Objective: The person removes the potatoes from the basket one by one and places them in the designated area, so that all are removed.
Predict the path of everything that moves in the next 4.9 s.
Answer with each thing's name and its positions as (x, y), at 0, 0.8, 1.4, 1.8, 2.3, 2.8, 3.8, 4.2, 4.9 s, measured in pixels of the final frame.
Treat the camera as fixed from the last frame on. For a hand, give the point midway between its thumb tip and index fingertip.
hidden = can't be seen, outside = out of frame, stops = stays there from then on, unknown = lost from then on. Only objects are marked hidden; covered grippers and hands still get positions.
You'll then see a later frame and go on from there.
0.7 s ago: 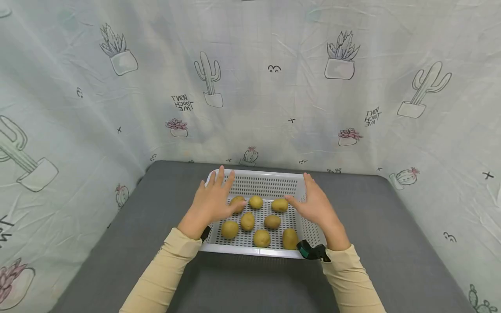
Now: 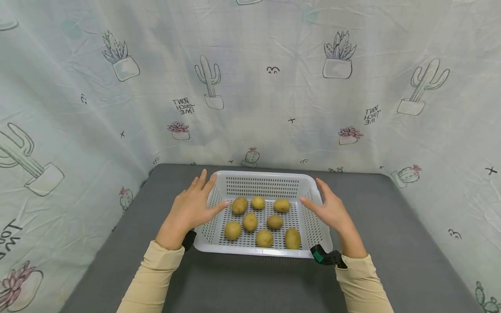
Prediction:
left hand: (218, 189) (206, 202) (203, 207) (203, 209) (203, 212) stops
right hand: (310, 189) (309, 192) (307, 190) (307, 188) (306, 187) (300, 190) (296, 185) (292, 184) (285, 187)

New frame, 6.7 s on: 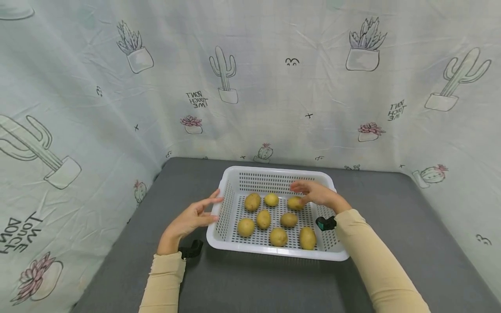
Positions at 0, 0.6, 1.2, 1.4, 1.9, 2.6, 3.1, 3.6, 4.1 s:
small yellow oval potato: (295, 203) (295, 203) (296, 203) (296, 203) (296, 203) (293, 199) (293, 195) (295, 189) (304, 183)
right hand: (293, 196) (293, 200) (294, 204) (294, 205) (294, 206) (290, 200) (289, 196) (290, 189) (300, 183)

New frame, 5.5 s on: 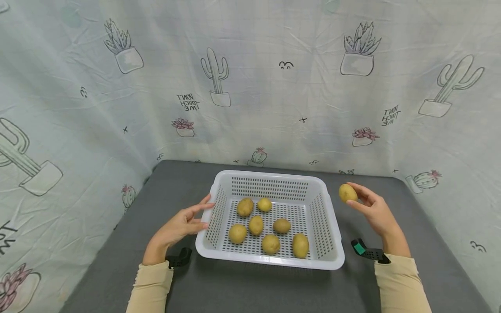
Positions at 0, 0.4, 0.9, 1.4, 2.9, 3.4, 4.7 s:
small yellow oval potato: (348, 194) (350, 203) (347, 212) stops
right hand: (346, 193) (349, 203) (345, 211) (343, 213) (353, 200) (347, 189) (284, 188)

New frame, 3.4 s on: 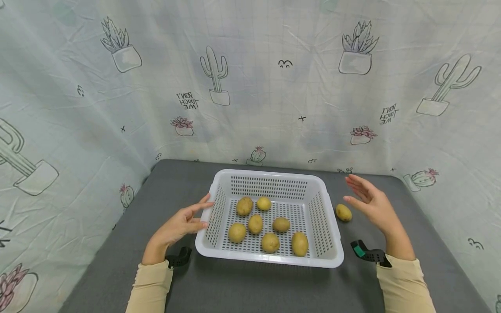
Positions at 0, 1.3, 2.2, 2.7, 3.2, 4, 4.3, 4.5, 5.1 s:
brownish round potato: (281, 224) (281, 224) (281, 224) (281, 224) (282, 225) (281, 223) (280, 219) (280, 216) (279, 206)
right hand: (346, 188) (284, 187) (278, 210) (276, 220) (277, 225) (278, 225) (277, 221) (276, 218) (274, 207)

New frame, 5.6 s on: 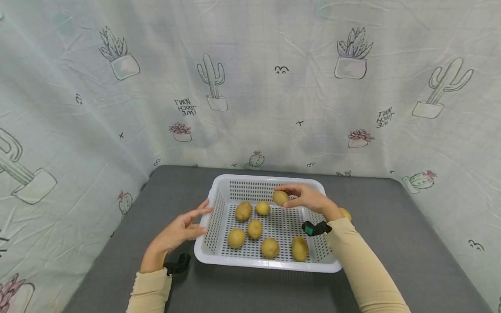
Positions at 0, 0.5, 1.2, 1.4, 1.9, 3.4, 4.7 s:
brownish round potato: (281, 197) (291, 186) (318, 183) (328, 183) (346, 190) (358, 217) (355, 217)
right hand: (277, 199) (288, 186) (318, 182) (328, 183) (347, 189) (357, 214) (363, 216)

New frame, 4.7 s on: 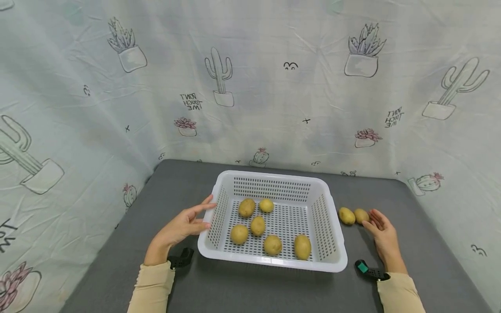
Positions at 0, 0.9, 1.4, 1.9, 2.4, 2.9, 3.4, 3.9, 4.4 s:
right hand: (368, 216) (367, 202) (352, 191) (318, 194) (295, 201) (290, 224) (294, 241) (296, 249) (298, 252)

